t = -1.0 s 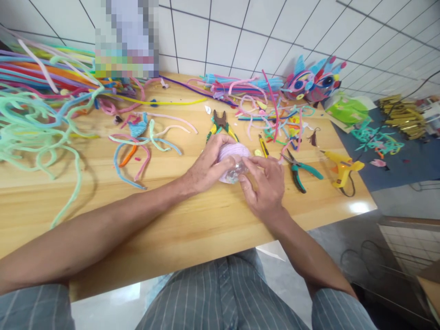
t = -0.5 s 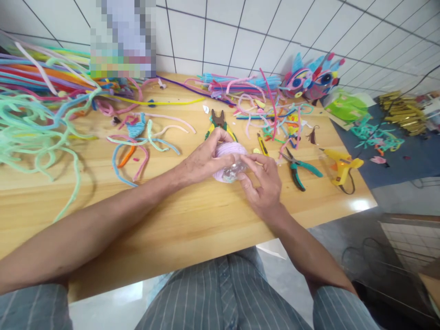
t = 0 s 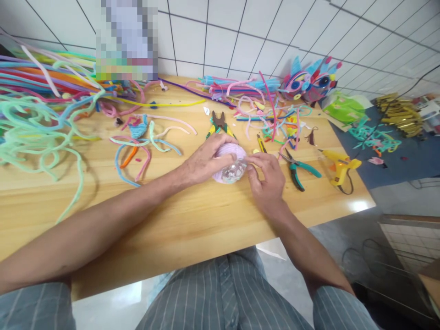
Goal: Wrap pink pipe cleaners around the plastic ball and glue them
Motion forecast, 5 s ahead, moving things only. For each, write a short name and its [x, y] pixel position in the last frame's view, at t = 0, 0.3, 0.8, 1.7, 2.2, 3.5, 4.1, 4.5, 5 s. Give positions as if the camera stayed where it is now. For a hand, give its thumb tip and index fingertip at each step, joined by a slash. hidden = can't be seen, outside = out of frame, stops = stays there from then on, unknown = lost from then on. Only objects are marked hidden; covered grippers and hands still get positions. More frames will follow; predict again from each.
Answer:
plastic ball wrapped in pink pipe cleaner: [231, 163] [234, 164] [232, 166] [235, 165] [233, 164] [236, 166] [238, 165] stops
left hand: [233, 158]/[236, 149] [235, 157]/[237, 148] [238, 161]/[235, 149] [241, 160]/[238, 149] [238, 161]/[238, 147] [243, 161]/[236, 149] [244, 161]/[240, 149] [238, 160]/[243, 149] [236, 174]/[244, 150]
right hand: [250, 165]/[243, 159] [258, 165]/[246, 159] [255, 167]/[243, 160] [258, 168]/[244, 159] [259, 166]/[245, 159] [257, 163]/[248, 158] [237, 175]/[248, 159] stops

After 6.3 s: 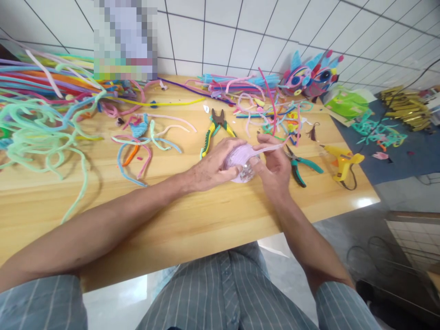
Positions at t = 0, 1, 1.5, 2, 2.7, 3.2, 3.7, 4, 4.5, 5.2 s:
yellow hot glue gun: [344, 159] [344, 159] [344, 159] [343, 160] [297, 175] [283, 170] stops
left hand: [242, 171]/[248, 145] [243, 177]/[251, 146] [240, 170]/[244, 151] [238, 168]/[239, 150] [238, 167]/[240, 149] stops
right hand: [250, 159]/[252, 151] [248, 158]/[251, 159] [281, 154]/[283, 146] [333, 164]/[356, 170] [285, 184]/[284, 180] [274, 178]/[270, 172] [276, 176]/[273, 166] [275, 175]/[273, 169] [275, 174]/[275, 170] [274, 178]/[273, 175]

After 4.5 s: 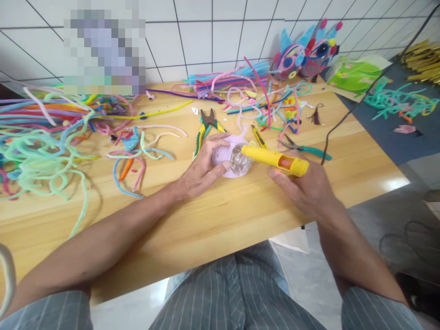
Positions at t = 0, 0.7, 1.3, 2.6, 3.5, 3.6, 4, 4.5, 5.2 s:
yellow hot glue gun: [276, 160] [277, 163] [277, 170] [277, 169] [317, 153] [345, 137] [349, 140] [339, 142] [339, 142]
right hand: [269, 170]/[269, 165] [269, 173]/[268, 171] [271, 178]/[266, 169] [270, 178]/[265, 169] [300, 161]/[296, 158] [322, 148]/[318, 145] [335, 145]/[344, 146] [246, 171]/[226, 163] [251, 161]/[235, 150]

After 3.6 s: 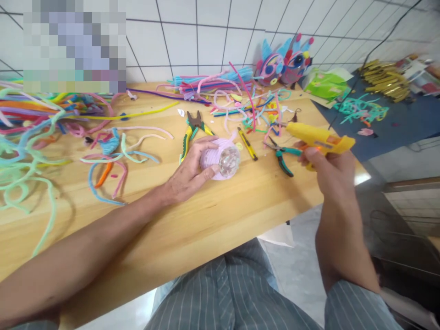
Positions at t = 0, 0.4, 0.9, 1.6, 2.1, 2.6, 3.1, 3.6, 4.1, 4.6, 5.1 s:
left hand: [218, 170]/[217, 148] [218, 171]/[217, 147] [218, 172]/[220, 147] [219, 172]/[221, 148] [220, 172]/[222, 150] [220, 172]/[222, 150] [218, 168]/[220, 150] [217, 168]/[224, 157] stops
right hand: [301, 149]/[298, 146] [312, 146]/[320, 147] [233, 172]/[214, 165] [238, 162]/[222, 152] [231, 168]/[223, 155] [223, 174]/[221, 153] stops

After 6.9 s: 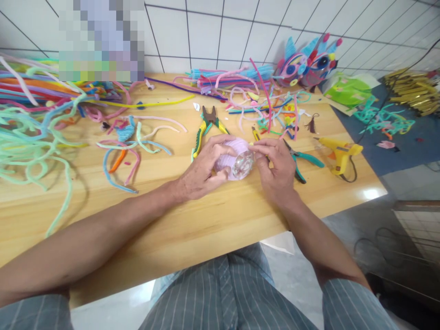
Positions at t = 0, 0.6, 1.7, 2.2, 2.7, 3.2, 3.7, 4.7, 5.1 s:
plastic ball wrapped in pink pipe cleaner: [235, 159] [235, 160] [234, 158] [233, 156] [233, 157] [234, 157] [231, 161] [228, 162] [225, 162]
left hand: [230, 170]/[235, 157] [231, 169]/[235, 156] [228, 166]/[232, 153] [228, 165]/[231, 150] [229, 165]/[232, 151] [230, 168]/[233, 150] [229, 156]/[225, 149] [230, 156]/[232, 141] [230, 156]/[226, 143]
right hand: [259, 154]/[248, 149] [256, 151]/[248, 149] [257, 154]/[244, 147] [227, 174]/[243, 143] [228, 172]/[243, 144] [230, 171]/[243, 145] [227, 177]/[240, 147] [227, 181]/[241, 146] [227, 180]/[234, 150]

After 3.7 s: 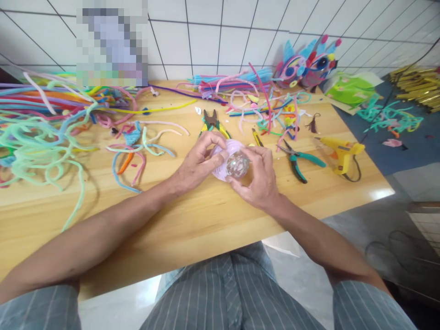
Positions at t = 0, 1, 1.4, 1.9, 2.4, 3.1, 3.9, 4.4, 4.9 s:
plastic ball wrapped in pink pipe cleaner: [230, 161] [228, 162] [225, 162] [223, 162] [222, 162] [222, 163] stops
left hand: [228, 156]/[224, 150] [229, 156]/[232, 142] [229, 157]/[225, 145] [225, 156]/[221, 145] [220, 152]/[223, 145] [224, 165]/[227, 145] [224, 160]/[227, 146] [228, 158]/[226, 145] [225, 162]/[225, 148]
right hand: [228, 177]/[239, 148] [227, 181]/[238, 147] [228, 180]/[232, 150] [226, 180]/[233, 149] [228, 179]/[231, 151] [231, 178]/[225, 155] [230, 179]/[225, 154] [229, 180]/[236, 148] [227, 185]/[243, 143]

